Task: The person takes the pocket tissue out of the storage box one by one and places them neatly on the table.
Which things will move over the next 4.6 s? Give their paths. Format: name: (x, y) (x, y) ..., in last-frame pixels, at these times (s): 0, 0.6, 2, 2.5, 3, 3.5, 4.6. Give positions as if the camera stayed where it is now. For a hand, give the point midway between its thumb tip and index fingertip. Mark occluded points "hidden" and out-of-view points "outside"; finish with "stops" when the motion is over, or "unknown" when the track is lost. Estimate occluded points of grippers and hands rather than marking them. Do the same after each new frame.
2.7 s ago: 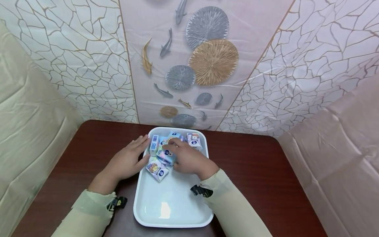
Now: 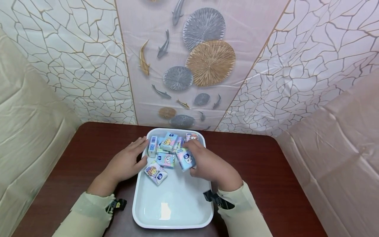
blue pocket tissue pack: (185, 159) (194, 158) (210, 162) (212, 161) (213, 162) (213, 164) (212, 166)
right hand: (191, 157) (199, 158) (214, 160) (217, 160) (217, 162) (217, 163) (215, 166)

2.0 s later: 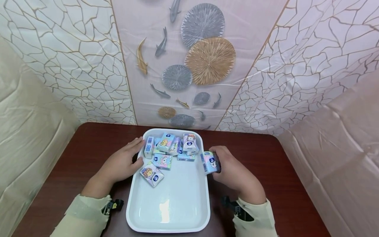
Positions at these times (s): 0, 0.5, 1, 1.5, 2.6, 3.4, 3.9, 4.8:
right hand: (214, 160) (217, 160) (217, 162) (218, 163) (216, 166) (215, 166) (218, 160) (203, 149)

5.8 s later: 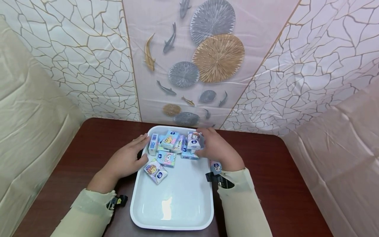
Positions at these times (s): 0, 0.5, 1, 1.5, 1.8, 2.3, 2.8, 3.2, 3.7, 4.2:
purple pocket tissue pack with white cartoon: (194, 140) (194, 140) (194, 140) (194, 141) (194, 142) (197, 142) (205, 143) (212, 147) (217, 152) (224, 156)
right hand: (200, 142) (198, 140) (198, 141) (198, 142) (198, 142) (201, 142) (210, 142) (214, 147) (222, 150) (229, 154)

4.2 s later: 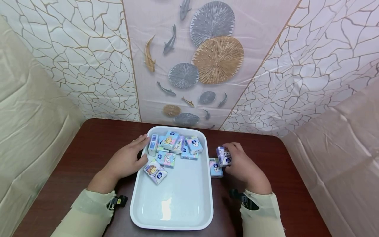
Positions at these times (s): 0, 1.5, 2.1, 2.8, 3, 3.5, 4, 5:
purple pocket tissue pack with white cartoon: (224, 157) (227, 166) stops
right hand: (229, 155) (232, 165) (231, 166) (228, 164) (229, 162) (225, 161) (215, 164) (193, 175)

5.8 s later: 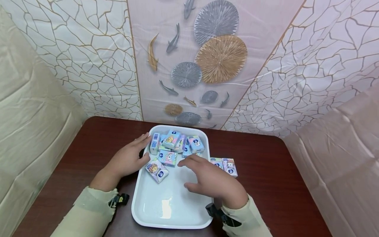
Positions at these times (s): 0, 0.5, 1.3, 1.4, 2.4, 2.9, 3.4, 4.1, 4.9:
purple pocket tissue pack with yellow cartoon: (157, 170) (157, 170) (157, 170) (157, 170) (157, 170) (158, 172) (160, 171) (166, 167) (181, 162)
right hand: (185, 175) (179, 172) (170, 167) (169, 167) (166, 165) (166, 166) (169, 166) (174, 162) (190, 159)

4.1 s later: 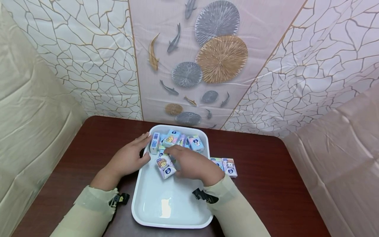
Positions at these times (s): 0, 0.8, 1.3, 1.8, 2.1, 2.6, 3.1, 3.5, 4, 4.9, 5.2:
purple pocket tissue pack with yellow cartoon: (166, 167) (181, 162) (198, 159) (208, 160) (214, 160) (224, 159) (234, 160) (242, 161) (243, 166) (241, 169) (241, 169)
right hand: (174, 162) (190, 158) (206, 156) (214, 156) (220, 157) (231, 157) (242, 157) (249, 159) (249, 164) (246, 168) (246, 167)

